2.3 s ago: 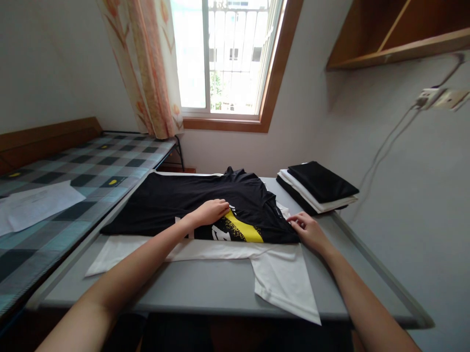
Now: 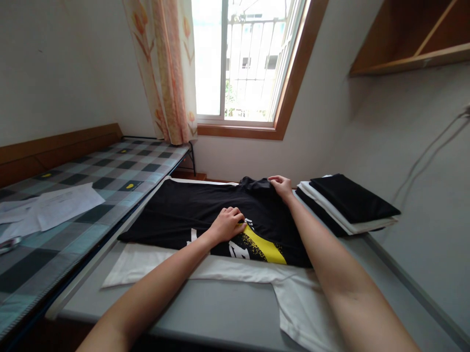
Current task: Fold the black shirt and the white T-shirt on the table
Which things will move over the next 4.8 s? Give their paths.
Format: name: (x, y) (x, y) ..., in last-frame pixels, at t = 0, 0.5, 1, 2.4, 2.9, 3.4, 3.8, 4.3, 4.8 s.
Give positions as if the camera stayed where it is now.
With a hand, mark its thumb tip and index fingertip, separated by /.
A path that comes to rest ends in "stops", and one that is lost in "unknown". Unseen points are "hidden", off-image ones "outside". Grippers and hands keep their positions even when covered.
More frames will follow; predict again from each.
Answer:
left hand: (247, 224)/(244, 223) (247, 224)/(243, 223) (246, 225)/(243, 222) (239, 191)/(236, 187) (237, 189)/(238, 184) (240, 191)/(239, 188) (237, 189)/(238, 186) (251, 192)/(251, 190) (255, 204)/(252, 193)
right hand: (269, 180)/(268, 180) (259, 187)/(262, 182) unknown

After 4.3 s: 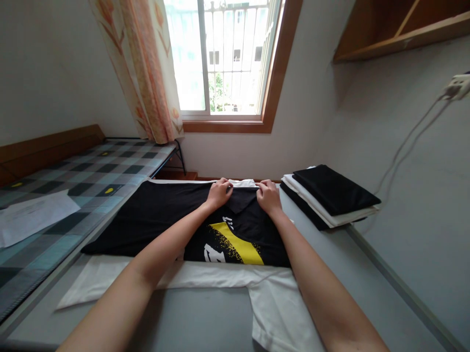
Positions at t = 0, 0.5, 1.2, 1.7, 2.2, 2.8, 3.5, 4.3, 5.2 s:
left hand: (232, 189)/(233, 187) (236, 201)/(235, 189) (183, 187)/(182, 185) (173, 187)/(172, 183) (149, 184)/(151, 184) (137, 183)/(141, 183) (124, 193)/(129, 193) (112, 215)/(119, 216) (198, 222)/(203, 218)
right hand: (259, 190)/(254, 185) (243, 200)/(247, 190) (244, 200)/(249, 190) (244, 200)/(249, 190) (245, 200)/(248, 191) (222, 189)/(220, 182) (221, 189)/(219, 189) (224, 213)/(221, 215) (266, 201)/(263, 200)

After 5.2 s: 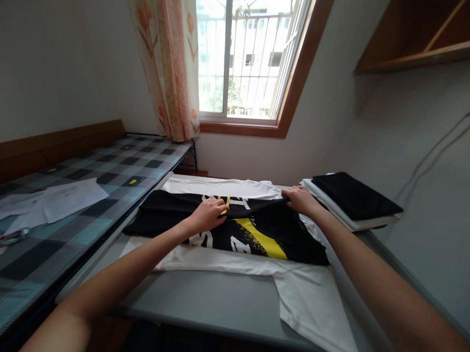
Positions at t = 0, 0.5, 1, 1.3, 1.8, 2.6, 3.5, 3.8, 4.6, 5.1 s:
left hand: (225, 216)/(228, 212) (234, 211)/(237, 211) (238, 217)/(240, 216) (239, 214)/(241, 214) (238, 220)/(241, 220) (240, 224)/(243, 221) (242, 223)/(243, 222) (242, 223)/(243, 222) (240, 216)/(240, 217) (241, 223)/(242, 222)
right hand: (287, 202)/(283, 201) (295, 212)/(293, 211) (301, 219)/(295, 211) (297, 215)/(291, 214) (297, 224)/(291, 222) (313, 214)/(305, 214) (302, 218)/(296, 216) (297, 222)/(293, 220) (286, 234)/(285, 235) (287, 225)/(287, 224)

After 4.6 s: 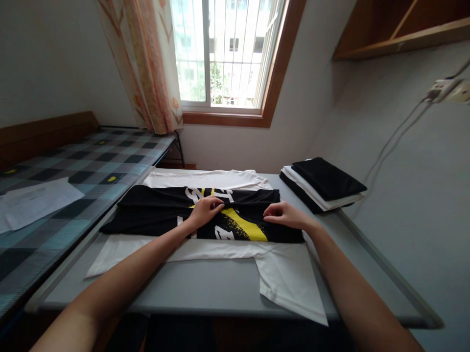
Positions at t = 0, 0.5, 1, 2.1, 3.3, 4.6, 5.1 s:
left hand: (224, 205)/(224, 206) (225, 211)/(226, 210) (227, 213)/(227, 210) (191, 209)/(194, 210) (125, 204)/(130, 204) (165, 218)/(171, 217) (165, 218)/(171, 213)
right hand: (266, 218)/(266, 219) (268, 209)/(268, 209) (275, 203)/(272, 202) (268, 205)/(266, 204) (239, 205)/(236, 205) (227, 210)/(232, 212) (226, 219)/(226, 218)

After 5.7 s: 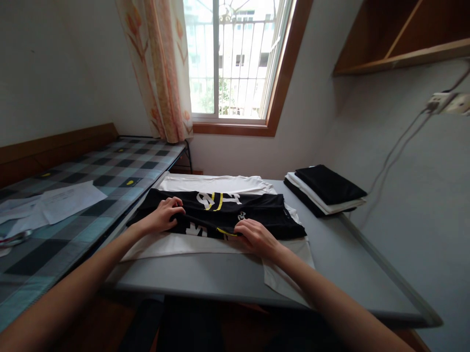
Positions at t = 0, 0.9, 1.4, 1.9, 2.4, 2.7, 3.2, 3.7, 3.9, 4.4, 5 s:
right hand: (237, 235)/(234, 236) (237, 201)/(240, 200) (238, 204)/(242, 201) (268, 218)/(272, 221) (277, 213)/(281, 218) (276, 207)/(279, 211) (280, 203)/(281, 203) (285, 206)/(285, 201) (273, 200)/(271, 192) (265, 204)/(270, 197) (266, 207)/(264, 207)

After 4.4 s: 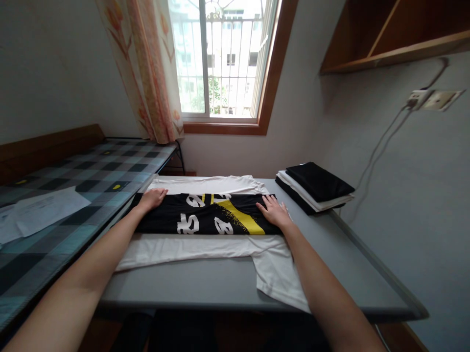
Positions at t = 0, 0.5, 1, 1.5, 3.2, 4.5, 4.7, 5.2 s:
black T-shirt with yellow and white print: (203, 214) (204, 214) (205, 215) (205, 214) (205, 214) (207, 213) (217, 214) (222, 214)
left hand: (167, 192)/(165, 197) (139, 192)/(139, 192) (141, 206)/(136, 205) unknown
right hand: (257, 203)/(261, 196) (257, 207)/(255, 207) stops

